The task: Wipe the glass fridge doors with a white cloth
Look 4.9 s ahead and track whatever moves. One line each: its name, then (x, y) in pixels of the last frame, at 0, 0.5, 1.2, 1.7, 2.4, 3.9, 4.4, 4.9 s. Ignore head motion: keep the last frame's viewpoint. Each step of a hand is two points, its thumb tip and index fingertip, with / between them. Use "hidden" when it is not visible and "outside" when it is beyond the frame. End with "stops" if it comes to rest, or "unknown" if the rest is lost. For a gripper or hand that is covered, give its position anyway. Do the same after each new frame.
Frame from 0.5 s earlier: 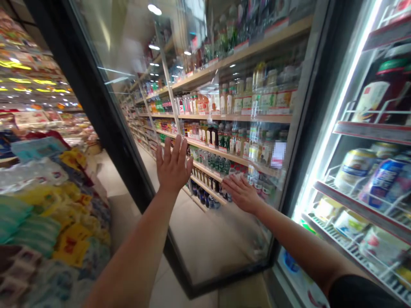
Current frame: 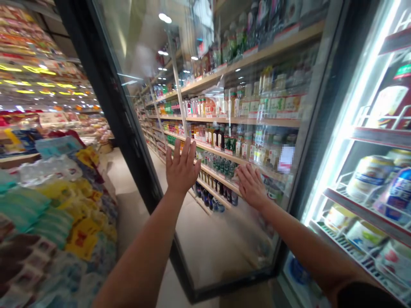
white cloth: (245, 173) (267, 159) (262, 162) (258, 139) (189, 171) (261, 185) (238, 203) (262, 196)
left hand: (200, 162)/(194, 143) (200, 161)/(194, 142) (201, 161)/(195, 142) (195, 167)/(187, 148) (181, 193)/(166, 180) (184, 188)/(174, 173) stops
right hand: (241, 182)/(237, 168) (259, 173)/(264, 158) (253, 178)/(256, 162) (245, 147)/(250, 129) (193, 185)/(180, 175) (253, 192)/(255, 179) (235, 212)/(231, 198) (254, 206)/(261, 194)

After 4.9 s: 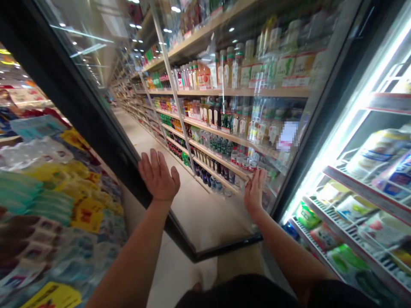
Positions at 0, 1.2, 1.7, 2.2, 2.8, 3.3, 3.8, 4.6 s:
white cloth: (258, 175) hidden (218, 193) (196, 204) (176, 208) (247, 186) (247, 199) (234, 165)
black-framed glass fridge door: (205, 113) (204, 112) (202, 114) (201, 115) (204, 115) (206, 116) (212, 118) (207, 111)

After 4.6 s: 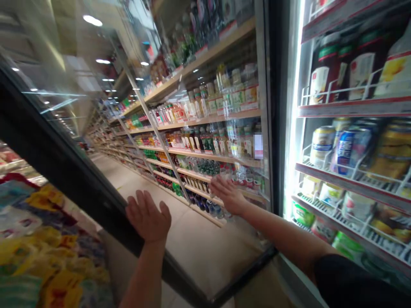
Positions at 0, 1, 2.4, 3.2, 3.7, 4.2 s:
white cloth: (219, 184) (196, 166) (198, 135) (184, 123) (144, 132) (180, 148)
black-framed glass fridge door: (184, 144) (176, 147) (182, 147) (181, 143) stops
right hand: (224, 191)/(211, 182) (203, 176)/(184, 170) (203, 153)/(186, 139) (187, 143)/(169, 130) (149, 154)/(129, 145) (187, 163)/(169, 157)

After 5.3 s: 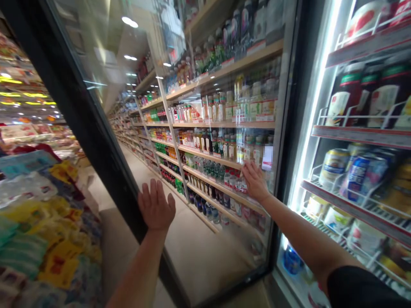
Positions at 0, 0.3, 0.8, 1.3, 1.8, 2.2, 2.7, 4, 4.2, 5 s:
white cloth: (249, 169) (262, 175) (237, 154) (251, 125) (192, 137) (163, 119) (204, 109) (252, 157) (238, 188) (156, 179)
left hand: (171, 195)/(159, 183) (171, 195)/(159, 184) (171, 195)/(159, 184) (172, 195)/(159, 183) (171, 196)/(159, 182) (171, 196)/(159, 183) (171, 195)/(159, 182) (172, 196)/(160, 183) (172, 197)/(160, 184) (173, 202)/(168, 188)
right hand: (246, 178)/(240, 168) (259, 176)/(265, 165) (236, 166)/(237, 144) (249, 136)/(250, 117) (204, 153)/(186, 144) (166, 145)/(154, 134) (207, 128)/(196, 121) (250, 171)/(246, 160) (243, 198)/(234, 190) (167, 194)/(155, 178)

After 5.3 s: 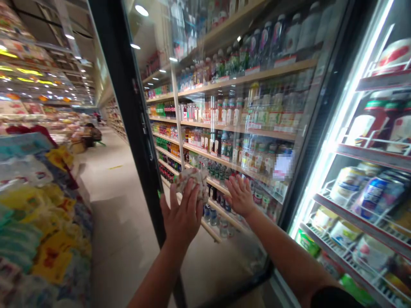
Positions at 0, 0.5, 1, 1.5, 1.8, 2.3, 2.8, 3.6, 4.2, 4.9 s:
white cloth: (191, 183) (189, 159) (197, 207) (193, 192) (200, 181) (194, 176) (190, 136) (209, 169) (226, 173) (206, 197)
left hand: (200, 200)/(200, 185) (195, 177)/(199, 160) (195, 222)/(206, 208) (199, 206)/(205, 193) (203, 198)/(210, 182) (198, 194)/(204, 179) (200, 155)/(201, 135) (211, 187)/(221, 172) (224, 191)/(234, 177) (208, 210)/(218, 197)
right hand: (224, 193)/(223, 179) (225, 194)/(225, 181) (225, 193)/(224, 180) (225, 193)/(224, 180) (225, 193)/(225, 180) (228, 191)/(227, 179) (254, 171)/(261, 158) (253, 172)/(258, 157) (254, 172)/(259, 157) (255, 173)/(262, 158)

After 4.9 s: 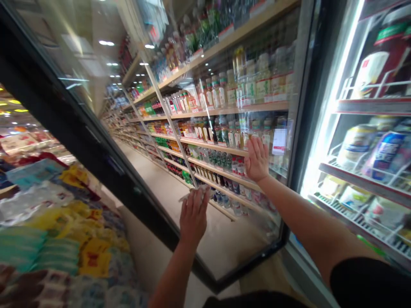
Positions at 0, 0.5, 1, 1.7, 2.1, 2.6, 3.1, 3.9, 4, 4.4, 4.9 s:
white cloth: (196, 192) (191, 212) (180, 201) (155, 148) (175, 153) (197, 152) (199, 153) (213, 166) (220, 171) (191, 147) (180, 100)
left hand: (201, 204)/(208, 191) (199, 218)/(197, 206) (193, 206)/(188, 193) (178, 165)/(167, 145) (193, 170)/(187, 151) (202, 170)/(207, 152) (203, 171)/(209, 154) (212, 180)/(222, 166) (217, 185)/(231, 174) (199, 165)/(203, 146) (191, 126)/(195, 103)

